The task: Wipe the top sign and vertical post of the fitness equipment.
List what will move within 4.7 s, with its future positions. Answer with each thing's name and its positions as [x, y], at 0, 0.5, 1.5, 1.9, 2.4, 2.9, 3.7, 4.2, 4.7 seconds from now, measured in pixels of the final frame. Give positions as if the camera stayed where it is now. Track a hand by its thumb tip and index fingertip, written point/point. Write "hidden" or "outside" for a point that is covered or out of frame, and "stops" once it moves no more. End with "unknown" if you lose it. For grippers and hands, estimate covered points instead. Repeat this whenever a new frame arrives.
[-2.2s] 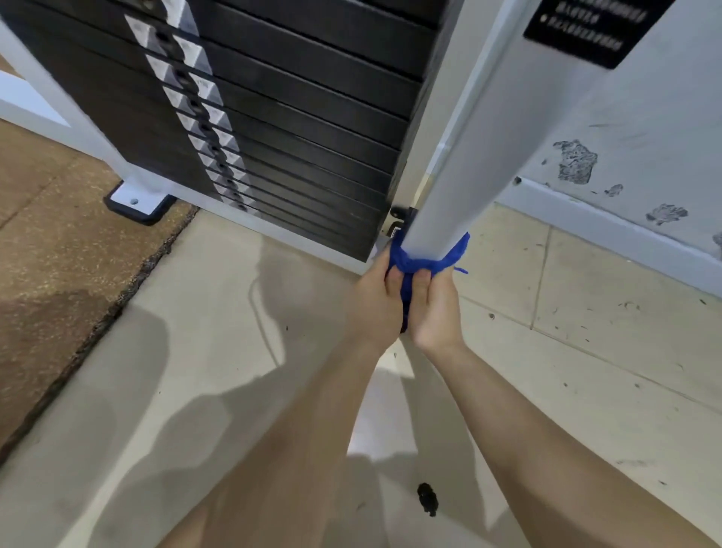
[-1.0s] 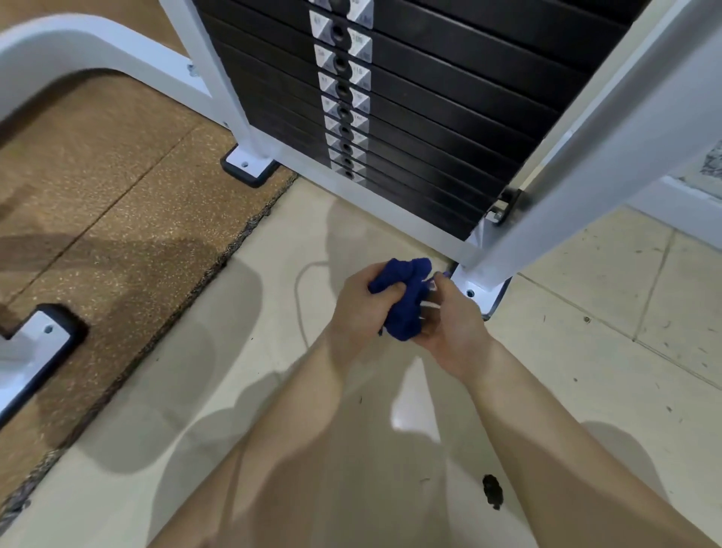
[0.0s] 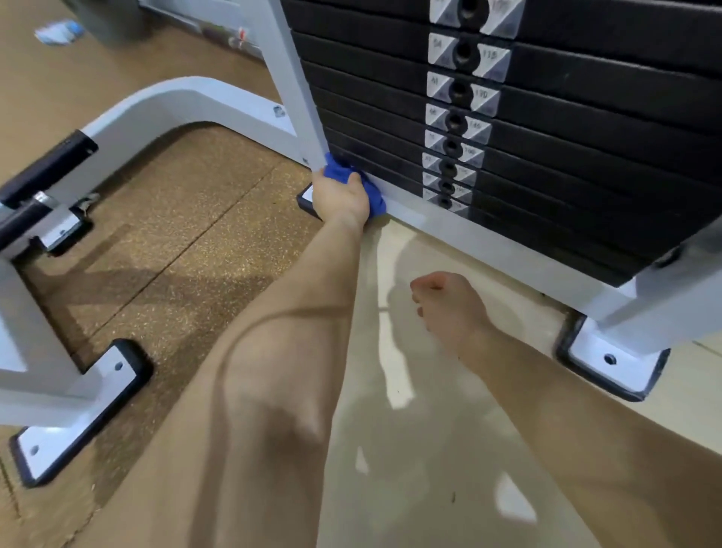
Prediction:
blue towel: [359, 188] [360, 191] [605, 303] [463, 245] [368, 194] [489, 255] outside hidden hidden
left hand: [351, 174]/[334, 175] [355, 182]/[344, 169] [619, 307]/[607, 330] [467, 238]/[465, 251] [368, 187]/[369, 188] [493, 253]/[487, 255] outside unknown
right hand: [417, 285]/[410, 289] [454, 295]/[442, 303] [647, 371]/[618, 370] [521, 305]/[502, 306] [538, 328]/[516, 323] [655, 365]/[625, 365] outside unknown

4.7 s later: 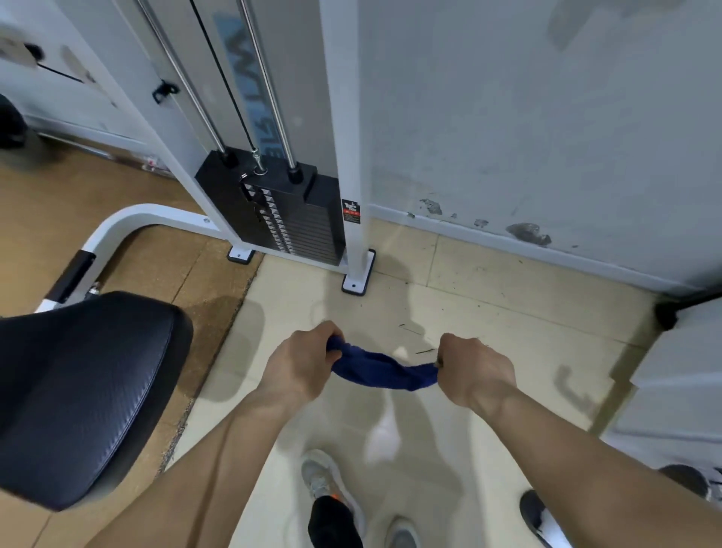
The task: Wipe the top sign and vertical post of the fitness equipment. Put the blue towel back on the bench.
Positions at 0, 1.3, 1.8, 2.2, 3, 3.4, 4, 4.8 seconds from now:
blue towel: [381, 369] hidden hidden hidden hidden hidden hidden outside

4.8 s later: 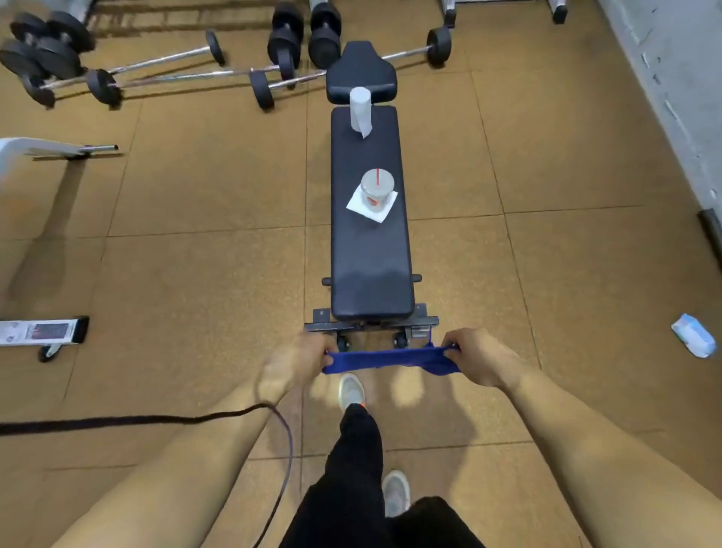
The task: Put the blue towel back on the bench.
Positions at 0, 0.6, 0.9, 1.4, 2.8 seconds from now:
blue towel: [389, 359] [371, 275] [369, 260] [373, 264] [374, 264]
left hand: [326, 357]/[332, 361] [330, 249]/[335, 253] [329, 222]/[332, 224] [338, 269]/[341, 267] [336, 246]/[341, 241]
right hand: [452, 349]/[449, 357] [402, 240]/[402, 244] [400, 216]/[401, 219] [407, 260]/[404, 260] [350, 286]/[352, 282]

